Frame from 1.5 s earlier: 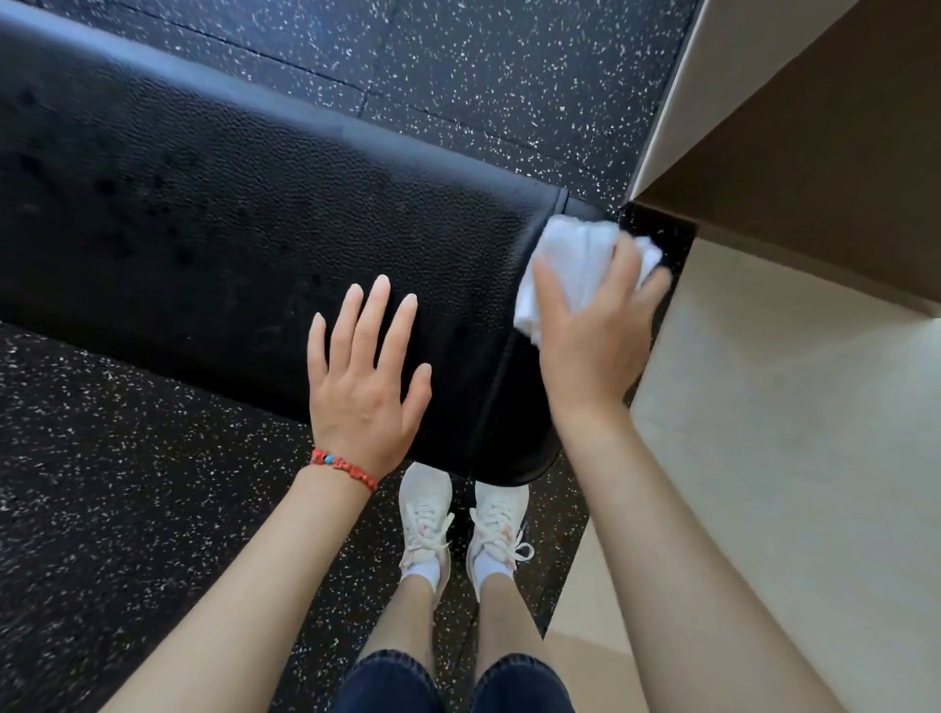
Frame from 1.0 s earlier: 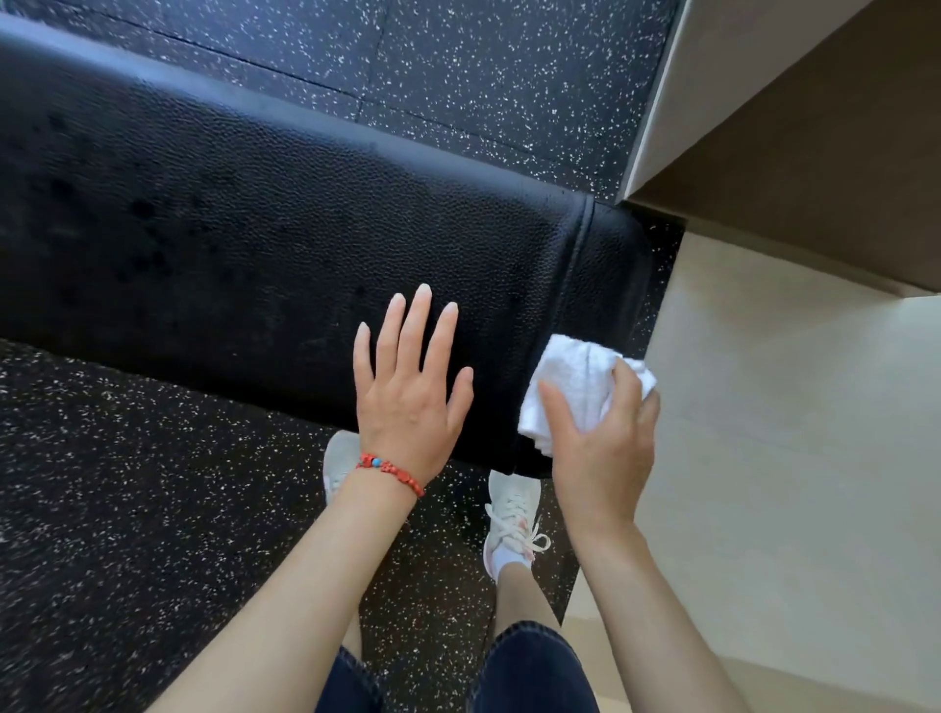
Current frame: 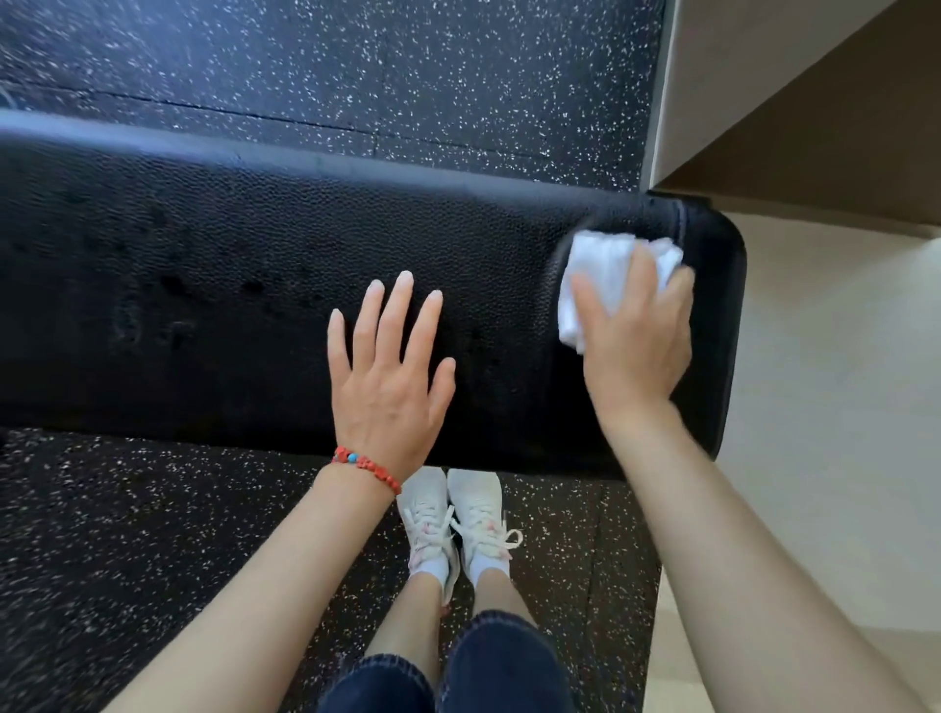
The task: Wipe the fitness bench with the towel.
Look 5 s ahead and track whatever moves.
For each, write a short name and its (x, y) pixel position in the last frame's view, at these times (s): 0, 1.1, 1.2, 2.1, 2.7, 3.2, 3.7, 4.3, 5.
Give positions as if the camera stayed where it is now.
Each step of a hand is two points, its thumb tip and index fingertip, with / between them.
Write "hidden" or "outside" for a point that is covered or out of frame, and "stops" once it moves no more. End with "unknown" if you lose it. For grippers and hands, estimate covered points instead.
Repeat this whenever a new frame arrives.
white folded towel: (612, 287) (403, 235) (409, 240) (497, 261) (479, 356) (432, 390) (326, 365) (269, 289) (19, 187)
left hand: (438, 349)/(425, 292) (282, 301)/(266, 244) (285, 302)/(268, 243) (249, 321)/(236, 259) (246, 363)/(236, 301) (157, 340)/(130, 278) (110, 333)/(93, 270) (26, 308)/(3, 245) outside
right hand: (579, 267)/(633, 251) (370, 223)/(424, 211) (367, 229)/(423, 210) (459, 242)/(520, 234) (439, 339)/(494, 328) (397, 375)/(454, 365) (288, 349)/(353, 341) (229, 272)/(297, 266) outside/(39, 164)

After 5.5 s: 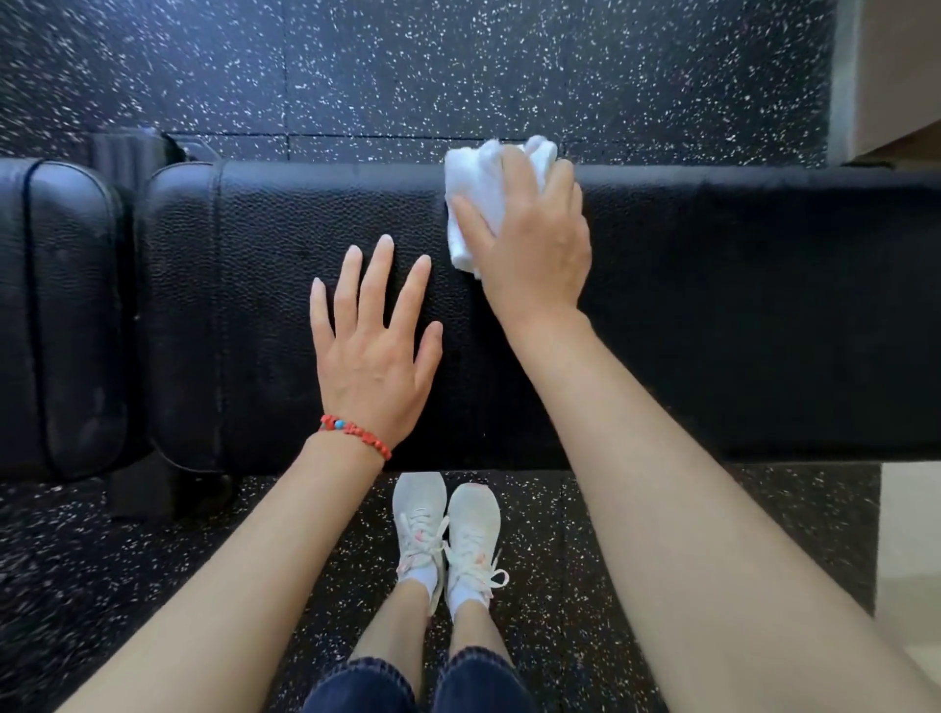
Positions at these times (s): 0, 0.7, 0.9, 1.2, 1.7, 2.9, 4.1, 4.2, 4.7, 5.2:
white folded towel: (497, 203) (517, 287) (621, 298) (428, 354) (403, 396) (304, 392) (117, 232) (77, 283) (30, 378) outside
left hand: (428, 313)/(413, 256) (379, 341)/(361, 284) (367, 351)/(352, 291) (289, 379)/(270, 322) (287, 382)/(270, 322) (154, 369)/(133, 310) outside outside outside outside
right hand: (461, 196)/(502, 168) (491, 279)/(535, 256) (588, 289)/(641, 268) (393, 348)/(441, 320) (364, 391)/(414, 363) (270, 373)/(318, 345) (58, 228)/(125, 193) (26, 283)/(83, 240) outside/(32, 330) outside

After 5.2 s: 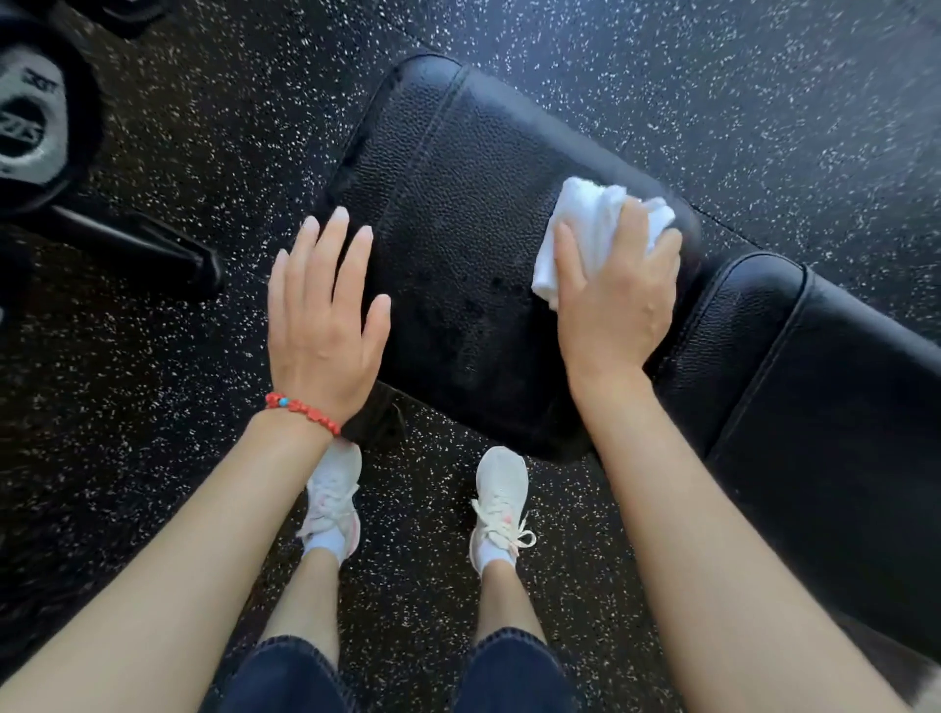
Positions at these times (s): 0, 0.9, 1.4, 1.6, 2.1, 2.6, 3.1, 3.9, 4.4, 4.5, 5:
white folded towel: (598, 241) (441, 320) (445, 335) (502, 325) (500, 159) (503, 347) (406, 457) hidden hidden hidden hidden
left hand: (376, 289)/(356, 228) (347, 276)/(354, 215) (355, 264)/(362, 204) (368, 256)/(373, 191) (392, 256)/(394, 192) (358, 289)/(364, 225) (64, 352)/(93, 245) unknown
right hand: (565, 224)/(618, 218) (417, 292)/(473, 290) (432, 309)/(485, 307) (493, 296)/(535, 298) (480, 135)/(531, 136) (475, 319)/(532, 324) (345, 385)/(439, 412) unknown

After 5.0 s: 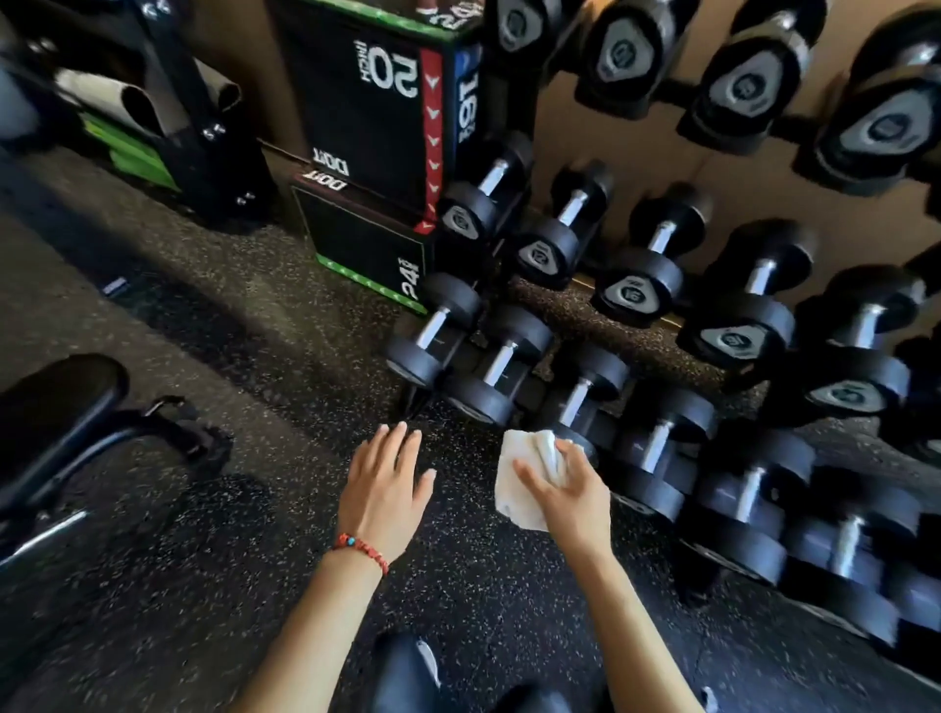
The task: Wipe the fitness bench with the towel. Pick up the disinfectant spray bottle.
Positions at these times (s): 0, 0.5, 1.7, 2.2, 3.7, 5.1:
white folded towel: (532, 476) (378, 362) (197, 140) (205, 81) outside outside
left hand: (427, 469)/(411, 450) (290, 377)/(277, 378) (132, 142)/(129, 155) (147, 74)/(142, 82) outside outside
right hand: (516, 458)/(542, 440) (358, 348)/(385, 333) (178, 125)/(208, 127) (190, 65)/(215, 70) outside outside

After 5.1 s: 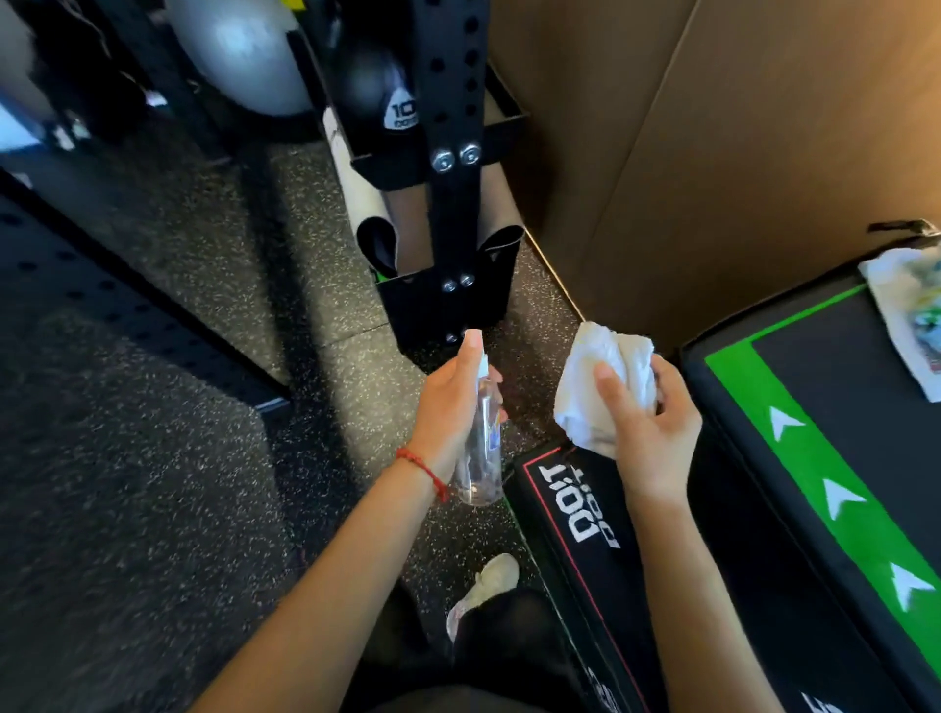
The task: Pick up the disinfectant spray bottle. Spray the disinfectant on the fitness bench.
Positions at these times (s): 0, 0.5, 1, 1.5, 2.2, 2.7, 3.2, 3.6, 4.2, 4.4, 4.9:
white folded towel: (606, 388) (314, 481) outside outside outside outside outside outside outside outside outside
clear spray bottle: (479, 429) (146, 626) outside outside outside outside outside outside outside outside outside
left hand: (476, 327)/(501, 382) (165, 501)/(195, 550) outside outside outside outside outside outside outside outside outside
right hand: (601, 364)/(616, 358) (295, 463)/(320, 445) outside outside outside outside outside outside outside outside outside

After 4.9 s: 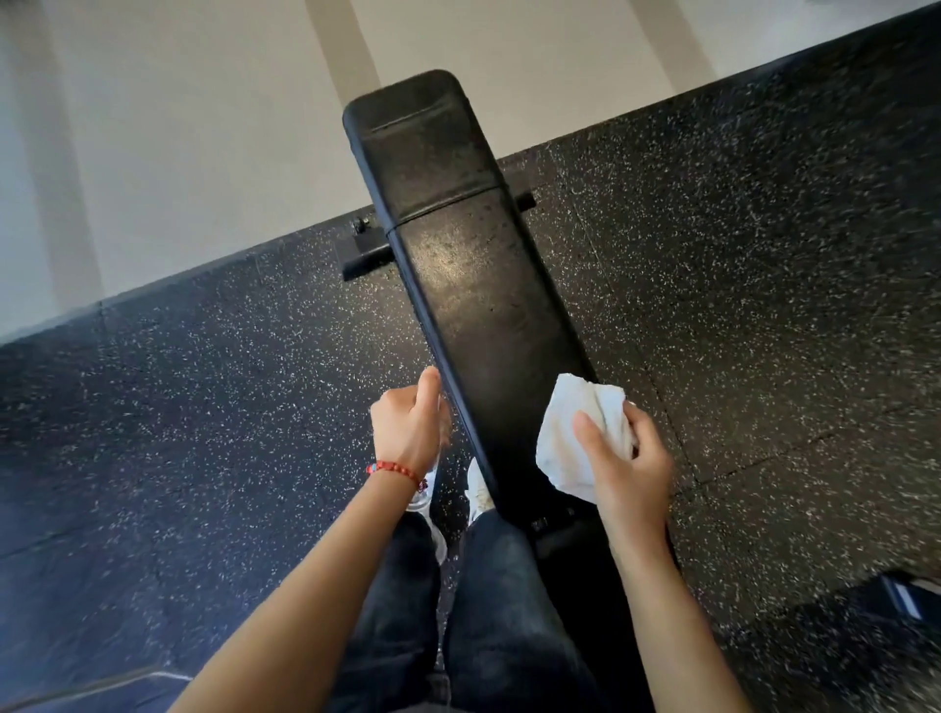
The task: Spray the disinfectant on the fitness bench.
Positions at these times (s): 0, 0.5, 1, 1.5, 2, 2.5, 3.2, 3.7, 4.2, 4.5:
white folded towel: (582, 435) (507, 302) (385, 180) (317, 69) outside outside outside outside outside outside
clear spray bottle: (432, 453) (360, 309) (275, 168) (204, 98) (93, 74) outside outside outside outside outside
left hand: (426, 366)/(444, 427) (353, 232)/(377, 293) (270, 109)/(290, 176) (183, 25)/(231, 114) (49, 18)/(95, 41) outside outside outside outside outside
right hand: (571, 411)/(600, 397) (496, 279)/(528, 269) (375, 157)/(416, 153) (308, 53)/(332, 37) outside outside outside outside outside outside

